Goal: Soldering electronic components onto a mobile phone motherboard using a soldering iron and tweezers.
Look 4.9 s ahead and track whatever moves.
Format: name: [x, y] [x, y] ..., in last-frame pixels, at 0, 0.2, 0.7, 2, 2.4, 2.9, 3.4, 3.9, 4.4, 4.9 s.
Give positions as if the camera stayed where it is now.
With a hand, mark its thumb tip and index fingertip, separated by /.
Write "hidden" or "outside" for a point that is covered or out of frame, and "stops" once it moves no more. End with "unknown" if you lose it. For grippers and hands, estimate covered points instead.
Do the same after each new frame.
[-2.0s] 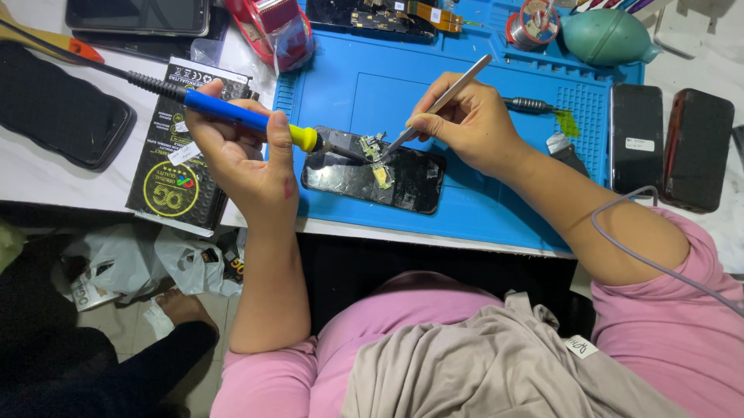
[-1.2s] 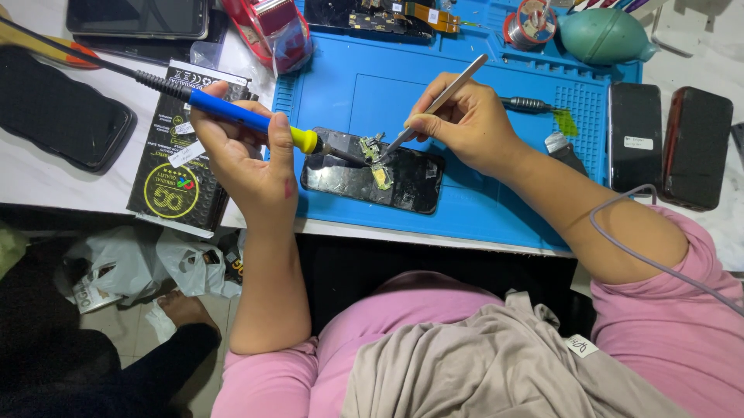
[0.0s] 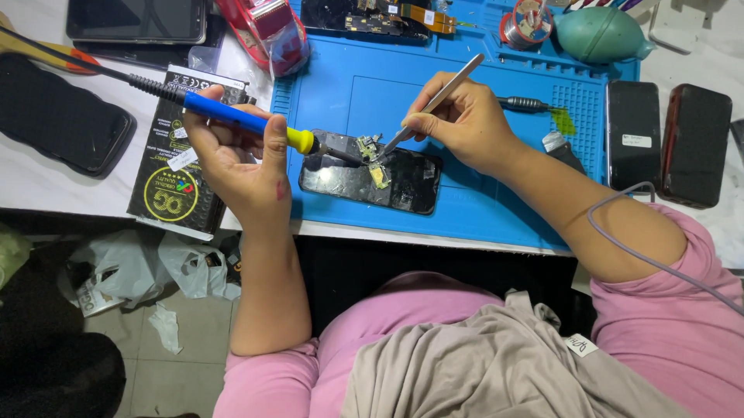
blue and yellow soldering iron: [250, 122] [251, 122] [251, 120] [294, 130] [293, 132] [306, 121] [305, 123] [308, 123] [323, 109] [309, 114]
metal tweezers: [430, 107] [430, 107] [434, 106] [483, 105] [480, 101] [476, 100] [470, 103] [469, 107] [484, 120] [477, 126]
small circuit board: [372, 161] [373, 162] [377, 160] [424, 160] [427, 158] [425, 158] [421, 160] [422, 160] [420, 167] [411, 171]
left hand: [275, 116]/[220, 93] [278, 115]/[222, 94] [283, 112]/[218, 90] [290, 118]/[256, 93] [285, 124]/[252, 96] [320, 117]/[267, 88] [322, 118]/[268, 89] [327, 117]/[271, 88] [344, 109]/[294, 76] [328, 112]/[276, 79]
right hand: [406, 118]/[414, 114] [405, 120]/[414, 114] [407, 116]/[415, 115] [451, 114]/[460, 115] [450, 113]/[459, 114] [450, 112]/[456, 112] [445, 116]/[451, 116] [445, 114]/[452, 115] [452, 131]/[458, 132] [444, 132]/[450, 132]

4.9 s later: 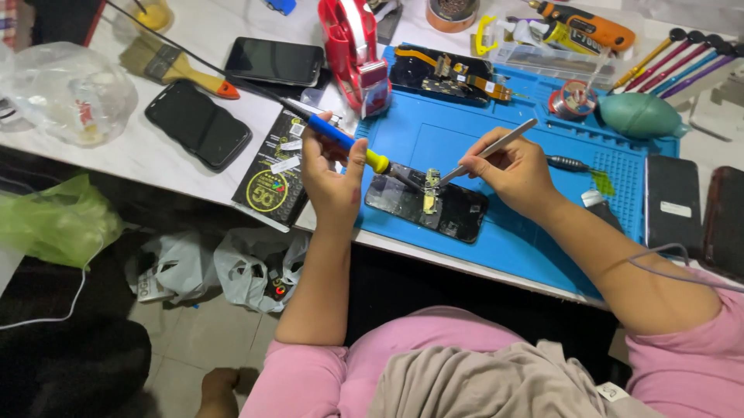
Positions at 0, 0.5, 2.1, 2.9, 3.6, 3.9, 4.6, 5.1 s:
blue and yellow soldering iron: [349, 143] [313, 159] stops
metal tweezers: [487, 152] [462, 144] stops
small circuit board: [431, 190] [412, 190] [411, 192] [411, 190] stops
left hand: [363, 141]/[325, 117] [329, 152]/[287, 133] [330, 154]/[290, 133] stops
right hand: [458, 157]/[464, 158] [436, 153]/[443, 151] stops

